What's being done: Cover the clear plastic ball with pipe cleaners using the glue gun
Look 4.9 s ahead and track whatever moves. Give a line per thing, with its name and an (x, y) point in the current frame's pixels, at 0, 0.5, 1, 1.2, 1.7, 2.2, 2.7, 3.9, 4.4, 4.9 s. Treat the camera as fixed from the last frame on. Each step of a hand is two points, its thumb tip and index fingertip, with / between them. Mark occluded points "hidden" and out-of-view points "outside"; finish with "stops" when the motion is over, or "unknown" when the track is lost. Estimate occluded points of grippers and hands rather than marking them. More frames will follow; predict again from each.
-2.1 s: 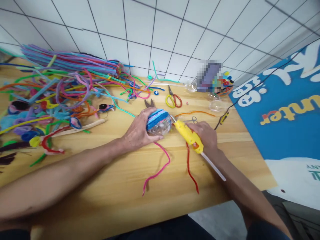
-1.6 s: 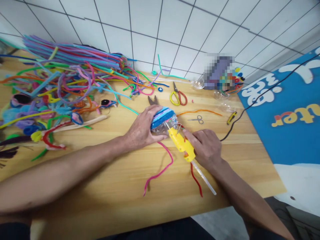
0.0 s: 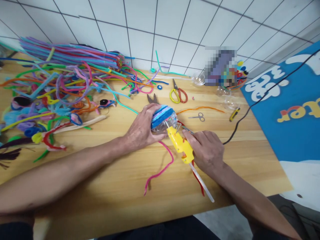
yellow hot glue gun: (181, 145) (184, 142) (187, 141) (187, 142) (187, 142) (188, 142) (188, 143) (187, 144) (189, 142) (186, 145)
right hand: (191, 138)/(182, 131) (191, 140)/(183, 129) (191, 139)/(185, 130) (190, 140)/(185, 131) (189, 141)/(184, 132) (188, 143)/(184, 133) stops

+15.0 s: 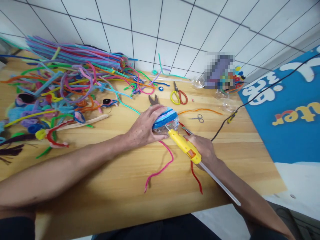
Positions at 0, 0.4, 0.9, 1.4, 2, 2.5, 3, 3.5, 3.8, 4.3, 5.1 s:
yellow hot glue gun: (185, 146) (184, 147) (191, 145) (191, 142) (189, 142) (189, 143) (187, 145) (189, 144) (188, 143) (191, 143) (185, 145)

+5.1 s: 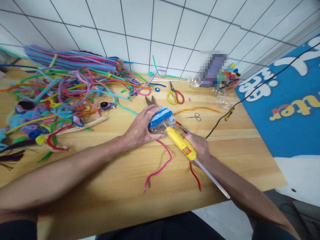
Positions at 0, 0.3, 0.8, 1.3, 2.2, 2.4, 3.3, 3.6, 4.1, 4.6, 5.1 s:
clear plastic ball with blue pipe cleaner stripes: (162, 121) (161, 120) (161, 120) (161, 120) (153, 110) (153, 110) (160, 120) stops
yellow hot glue gun: (182, 143) (181, 143) (185, 143) (182, 142) (205, 120) (203, 121) (177, 142) (180, 141) (181, 141) (185, 136) (184, 138)
left hand: (163, 135)/(163, 109) (163, 135)/(164, 109) (163, 135)/(162, 108) (163, 135)/(162, 108) (149, 114)/(152, 97) (154, 119)/(152, 96) (163, 133)/(161, 107) stops
right hand: (181, 143)/(176, 138) (181, 143)/(176, 138) (182, 143)/(178, 137) (179, 143)/(175, 138) (192, 125)/(190, 122) (191, 126)/(190, 123) (180, 139)/(176, 133) (180, 140)/(176, 132) (180, 140)/(177, 133) (184, 137)/(180, 133) (186, 137)/(182, 132)

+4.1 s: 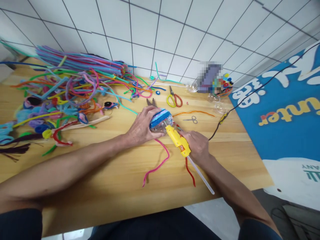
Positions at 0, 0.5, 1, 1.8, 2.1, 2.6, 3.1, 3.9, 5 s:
right hand: (178, 139)/(175, 133) (181, 137)/(177, 133) (184, 136)/(179, 132) (184, 136)/(178, 132) (184, 136)/(179, 132) (173, 142)/(171, 137) (175, 142)/(172, 137) stops

